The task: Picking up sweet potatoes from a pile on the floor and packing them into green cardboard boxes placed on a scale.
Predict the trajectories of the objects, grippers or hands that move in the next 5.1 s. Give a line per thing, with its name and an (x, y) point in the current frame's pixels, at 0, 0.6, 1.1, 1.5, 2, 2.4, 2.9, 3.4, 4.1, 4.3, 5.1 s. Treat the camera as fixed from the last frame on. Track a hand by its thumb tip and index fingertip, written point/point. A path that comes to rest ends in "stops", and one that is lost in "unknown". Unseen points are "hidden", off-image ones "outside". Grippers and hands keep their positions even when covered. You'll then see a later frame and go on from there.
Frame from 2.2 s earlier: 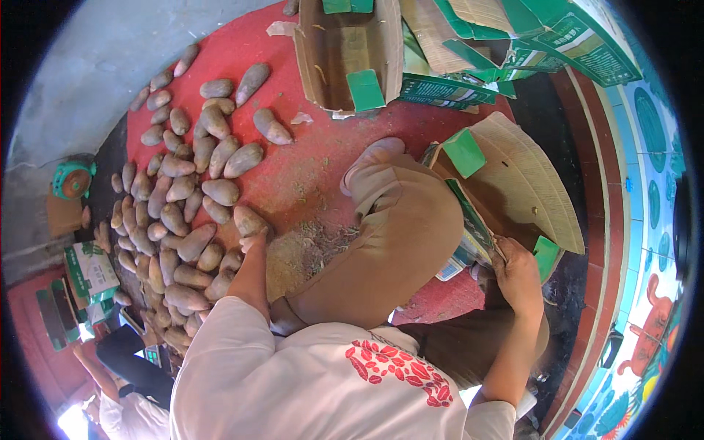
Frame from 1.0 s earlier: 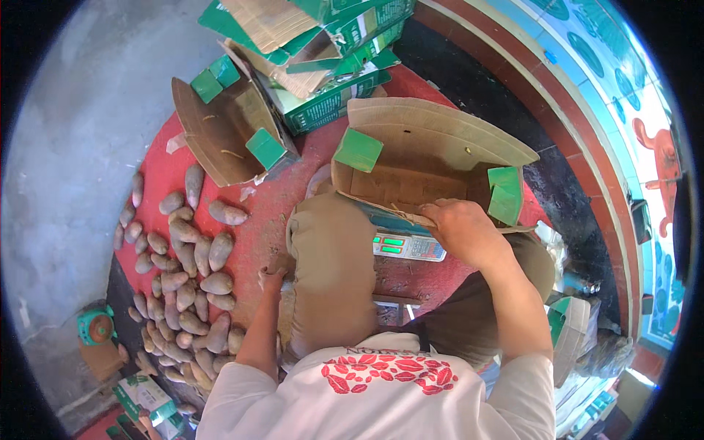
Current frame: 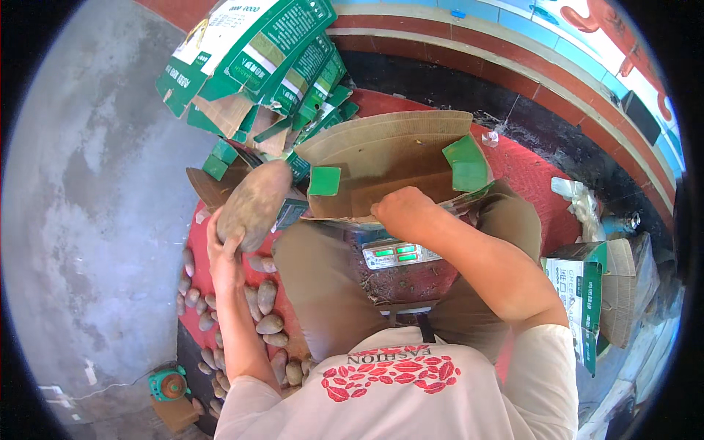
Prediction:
large brown sweet potato: (255, 203) (368, 185) (380, 182) (388, 186) (393, 190) (403, 187) (416, 183) stops
open green cardboard box: (394, 174) (396, 170) (396, 171) (400, 172) (399, 172) (398, 172) (399, 172) (397, 170) (388, 172) (385, 175) (375, 181)
left hand: (242, 232)/(226, 209) (369, 202)/(365, 165) (378, 202)/(382, 169) (388, 205)/(389, 175) (388, 207)/(396, 183) (391, 194)/(393, 176) (389, 170)/(384, 168) (382, 149)/(374, 155) (254, 230)/(263, 245) (281, 271)/(289, 282) (312, 321)/(305, 317)
right hand: (392, 221)/(392, 219) (386, 221)/(385, 221) (388, 224)/(387, 223) (387, 222)/(387, 222) (391, 221)/(389, 220) (392, 221)/(391, 221) (394, 219)/(390, 216) (394, 218)/(392, 217) (400, 212)/(399, 212) (401, 210)/(401, 207) (404, 206)/(397, 199)

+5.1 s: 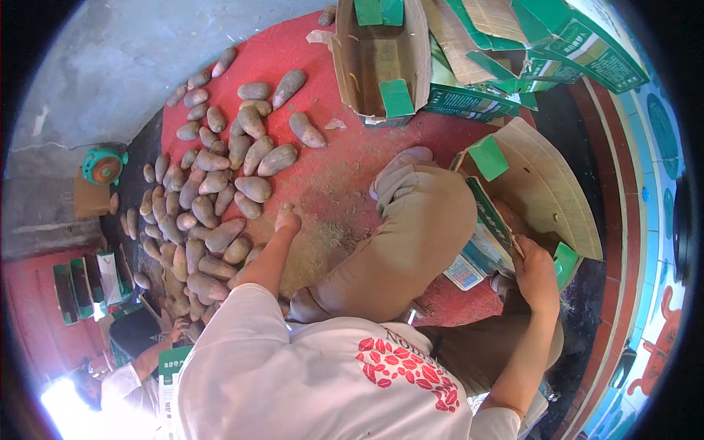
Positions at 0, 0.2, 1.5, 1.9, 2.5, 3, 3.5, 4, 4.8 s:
tapered brown sweet potato: (277, 159) (277, 159) (278, 156) (288, 166) (341, 194) (322, 183) (304, 172) (485, 140) (514, 211)
left hand: (297, 217)/(293, 206) (299, 207)/(293, 195) (292, 163)/(292, 156) (298, 182)/(298, 168) (339, 217)/(335, 192) (329, 216)/(321, 194) (308, 182)/(294, 163) (439, 141)/(420, 87) (487, 217)/(505, 184)
right hand: (518, 252)/(516, 240) (519, 254)/(519, 242) (525, 252)/(524, 238) (524, 261)/(522, 238) (515, 266)/(513, 248) (503, 270)/(505, 250) (493, 257)/(496, 249) (493, 254)/(492, 247) (486, 249)/(482, 243)

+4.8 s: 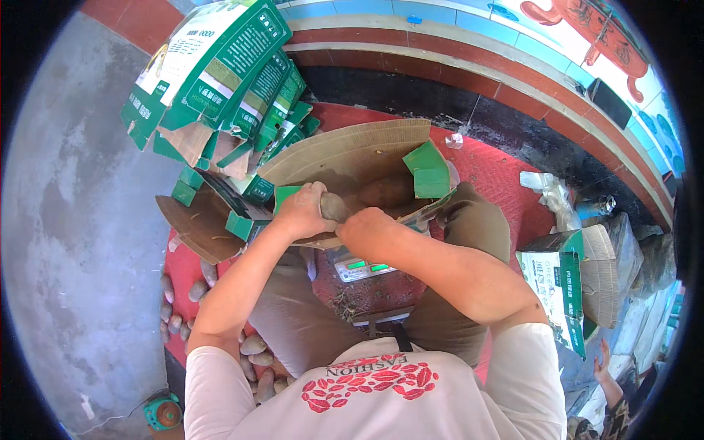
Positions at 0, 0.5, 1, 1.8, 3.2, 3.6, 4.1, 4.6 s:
tapered brown sweet potato: (331, 207) (336, 212) (327, 225) stops
plump brown sweet potato: hidden hidden hidden hidden (304, 384) (308, 383) (309, 384) (294, 349)
open green cardboard box: (357, 185) (357, 187) (351, 187) (349, 195) (343, 194) (346, 191) (344, 192) (341, 196)
left hand: (336, 226)/(324, 193) (335, 225)/(330, 202) (303, 202)/(300, 189) (263, 311)/(260, 310) (319, 387)/(315, 384) (319, 387)/(316, 386) (318, 393)/(314, 389) (305, 352)/(285, 346)
right hand: (358, 244)/(357, 241) (356, 241)/(357, 241) (353, 239)/(354, 237) (375, 228)/(373, 224) (378, 213)/(377, 205) (378, 210)/(378, 201) (378, 212)/(371, 203) (380, 217)/(369, 208)

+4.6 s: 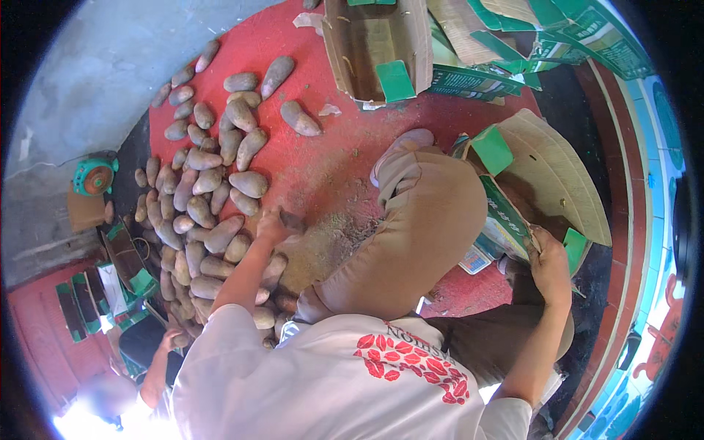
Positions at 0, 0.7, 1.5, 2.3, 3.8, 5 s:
plump brown sweet potato: (288, 221) (320, 193) (517, 150) (509, 195) hidden hidden
left hand: (298, 234)/(281, 210) (327, 205)/(309, 183) (499, 172)/(503, 95) (499, 202)/(514, 177) (271, 217)/(267, 217) (289, 267)/(289, 258)
right hand: (533, 246)/(532, 228) (520, 252)/(519, 239) (509, 245)/(508, 240) (499, 241)/(496, 238) (521, 250)/(525, 235) (533, 261)/(537, 246)

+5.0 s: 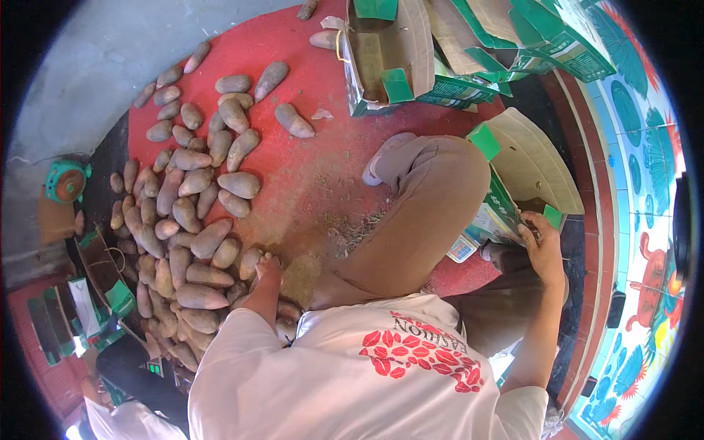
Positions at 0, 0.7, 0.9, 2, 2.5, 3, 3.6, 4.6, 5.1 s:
pinkish-brown sweet potato: (267, 265) (277, 270) (269, 271) (508, 174) (493, 177) stops
long brown sweet potato: hidden hidden hidden hidden hidden hidden hidden (237, 279) (259, 234)
left hand: (278, 273)/(277, 264) (286, 271)/(282, 268) (271, 258)/(265, 249) (520, 183)/(534, 161) (515, 149)/(520, 135) (320, 129)/(316, 125) (252, 257)/(246, 247) (251, 286)/(248, 280) (253, 229)/(253, 221)
right hand: (526, 229)/(527, 216) (510, 228)/(516, 213) (506, 227)/(512, 212) (550, 231)/(551, 229) (548, 229)/(549, 228) (551, 227)/(552, 226) (585, 249)/(583, 247) (579, 253)/(576, 258) (578, 252)/(576, 257)

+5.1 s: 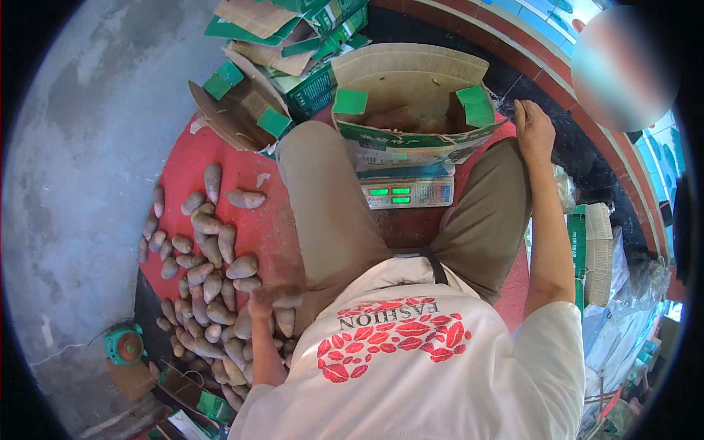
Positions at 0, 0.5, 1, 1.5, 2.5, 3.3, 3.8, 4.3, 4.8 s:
long brown sweet potato: (280, 297) (253, 107) (395, 103) (400, 129) (400, 129) hidden hidden hidden hidden
left hand: (271, 296)/(267, 291) (230, 130)/(208, 116) (365, 84)/(357, 73) (327, 69)/(328, 67) (283, 74)/(303, 77) (305, 317)/(299, 312) (328, 321)/(322, 305) (333, 321)/(331, 315) (320, 322)/(308, 309)
right hand: (518, 103)/(523, 108) (521, 109)/(525, 114) (517, 111)/(521, 115) (516, 110)/(521, 115) (506, 96)/(510, 99) (518, 97)/(522, 96) (517, 93)/(524, 93) (514, 93)/(524, 90) (515, 97)/(523, 97)

